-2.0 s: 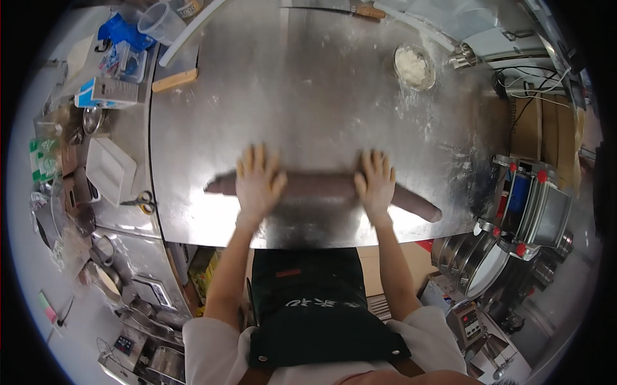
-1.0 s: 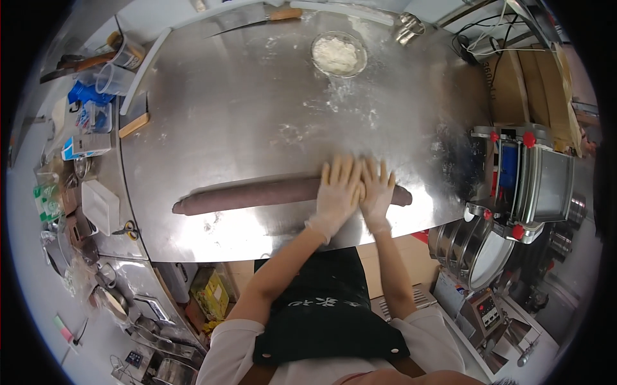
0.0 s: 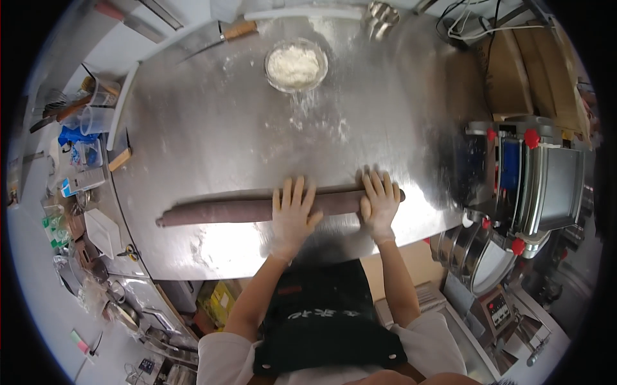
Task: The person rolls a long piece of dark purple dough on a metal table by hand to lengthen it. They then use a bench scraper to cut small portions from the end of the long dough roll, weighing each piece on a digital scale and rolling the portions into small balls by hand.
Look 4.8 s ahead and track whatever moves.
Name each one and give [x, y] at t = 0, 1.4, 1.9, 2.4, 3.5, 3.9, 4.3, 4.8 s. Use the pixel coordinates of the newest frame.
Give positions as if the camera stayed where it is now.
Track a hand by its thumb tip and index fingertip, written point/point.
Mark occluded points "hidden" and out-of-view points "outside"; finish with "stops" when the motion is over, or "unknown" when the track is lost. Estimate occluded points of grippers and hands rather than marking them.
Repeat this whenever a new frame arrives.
long dark purple dough roll: [270, 209] [282, 192] [281, 198] [281, 211] [278, 230] [276, 201] [273, 192] [273, 209]
left hand: [318, 211]/[308, 181] [367, 197]/[363, 156] [367, 213]/[366, 175] [279, 224]/[262, 198] [247, 235]/[227, 216] [224, 211]/[206, 196] [205, 188]/[185, 176] [344, 220]/[337, 189]
right hand: [362, 194]/[367, 173] [367, 167]/[367, 148] [372, 187]/[374, 168] [311, 220]/[311, 193] [358, 208]/[366, 187] [360, 182]/[370, 160] [364, 155]/[368, 134] [356, 210]/[359, 183]

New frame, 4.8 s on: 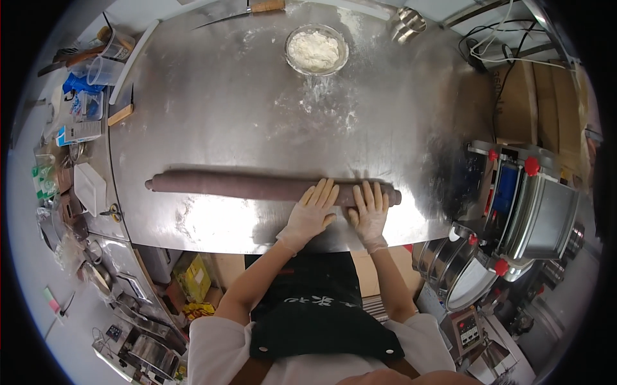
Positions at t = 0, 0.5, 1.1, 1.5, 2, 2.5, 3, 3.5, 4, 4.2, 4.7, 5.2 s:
long dark purple dough roll: [268, 189] [269, 194] [276, 180] [276, 168] [277, 170] [274, 173] [268, 174] [259, 194] [264, 196] [272, 179] [267, 176] [256, 180]
left hand: [336, 212]/[335, 180] [319, 216]/[317, 184] [303, 172]/[300, 143] [289, 151]/[275, 122] [268, 154]/[259, 128] [254, 161]/[247, 136] [248, 148]/[232, 127] [297, 195]/[289, 169] [285, 197]/[273, 166] [271, 163]/[255, 135] [249, 163]/[235, 130] [184, 191]/[186, 166]
right hand: [349, 204]/[357, 178] [359, 201]/[367, 179] [372, 160]/[387, 142] [325, 139]/[341, 115] [341, 148]/[357, 123] [356, 152]/[371, 131] [365, 150]/[385, 135] [297, 195]/[311, 171] [325, 196]/[337, 170] [350, 162]/[366, 142] [348, 162]/[362, 144] [241, 196]/[240, 165]

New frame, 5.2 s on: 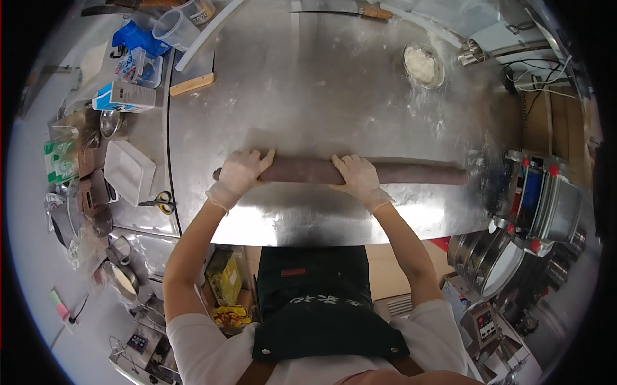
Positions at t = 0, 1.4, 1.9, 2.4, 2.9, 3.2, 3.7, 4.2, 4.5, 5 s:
long dark purple dough roll: [352, 172] [347, 169] [341, 166] [342, 167] [346, 184] [342, 181] [340, 181] [357, 187] [359, 184] [363, 179]
left hand: [263, 181]/[272, 153] [297, 139]/[280, 119] [281, 142]/[272, 122] [265, 157]/[258, 136] [306, 185]/[298, 162] [298, 172]/[291, 150] [289, 171]/[282, 147] [275, 174]/[259, 157] [406, 200]/[407, 174] [400, 183]/[400, 161]
right hand: [330, 188]/[333, 157] [310, 139]/[324, 122] [293, 144]/[308, 125] [281, 158]/[293, 134] [339, 192]/[348, 164] [351, 173]/[363, 149] [375, 166]/[391, 149] [427, 181]/[441, 167] [410, 192]/[419, 168] [422, 179]/[431, 159]

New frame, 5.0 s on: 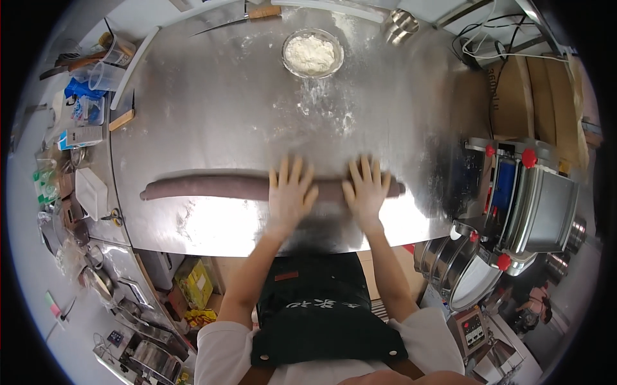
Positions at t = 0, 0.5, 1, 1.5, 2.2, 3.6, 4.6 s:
long dark purple dough roll: [266, 189] [265, 198] [269, 184] [273, 180] [275, 181] [263, 191] [262, 208]
left hand: [312, 191]/[310, 166] [303, 202]/[299, 176] [349, 182]/[333, 151] [343, 172]/[328, 141] [259, 153]/[235, 129] [287, 184]/[272, 156] [240, 204]/[230, 181]
right hand: [343, 183]/[353, 160] [359, 194]/[368, 173] [358, 163]/[369, 140] [367, 159]/[372, 139] [331, 144]/[346, 121] [296, 182]/[301, 156] [344, 198]/[358, 178]

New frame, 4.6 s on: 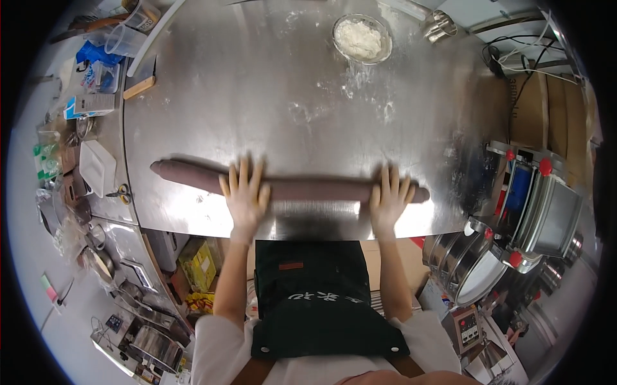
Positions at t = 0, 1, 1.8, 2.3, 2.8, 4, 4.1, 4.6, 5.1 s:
long dark purple dough roll: [291, 190] [276, 166] [249, 176] [241, 169] [245, 176] [297, 178] [301, 179] [278, 171] [273, 172]
left hand: [268, 184]/[259, 160] [237, 163]/[224, 132] [210, 181]/[202, 158] [199, 176]/[191, 152] [190, 180]/[183, 155] [190, 192]/[196, 165] [205, 185]/[213, 160] [224, 187]/[208, 152] [129, 206]/[128, 207]
right hand: [373, 185]/[388, 167] [364, 175]/[375, 151] [207, 181]/[212, 157] [204, 176]/[209, 153] [195, 185]/[197, 160] [436, 196]/[449, 174] [431, 192]/[444, 167] [329, 189]/[341, 146] [253, 207]/[261, 178]

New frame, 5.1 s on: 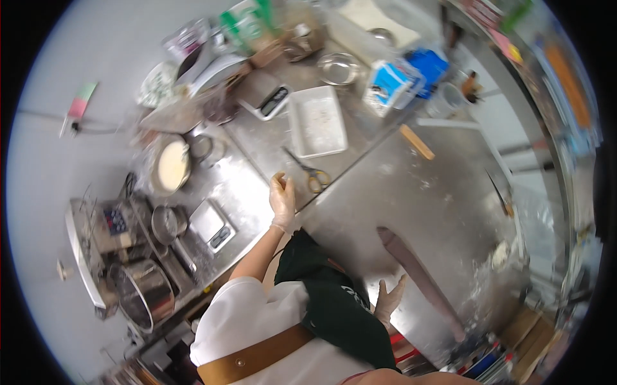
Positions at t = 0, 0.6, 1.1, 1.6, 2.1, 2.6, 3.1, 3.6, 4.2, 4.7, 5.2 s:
digital scale with steel platform: [212, 226] [218, 219] [232, 206] [370, 198] [392, 193] stops
bench scraper with wooden handle: [423, 139] [423, 139] [423, 139] [423, 139] [428, 164] [405, 292] [386, 282] [401, 251] [395, 248] [407, 255] [404, 276]
small dark purple dough piece: hidden hidden hidden hidden hidden hidden hidden hidden hidden [386, 241] [385, 202]
left hand: [296, 181]/[287, 176] [215, 217]/[207, 226] [220, 209]/[219, 216] [354, 196]/[346, 185] [366, 208]/[367, 202] [358, 228]/[362, 224] [371, 222]/[387, 218] [419, 239]/[437, 222] [422, 246]/[436, 231] [381, 244]/[395, 237] [386, 217]/[390, 201]
right hand: [382, 284]/[407, 276] [394, 268]/[410, 253] [404, 272]/[421, 261] [415, 169]/[421, 162] [421, 174]/[426, 164] [396, 295]/[401, 295] [377, 287]/[385, 285] [390, 253]/[395, 253] [387, 245]/[388, 249] [396, 255]/[402, 255] [396, 277]/[400, 278]

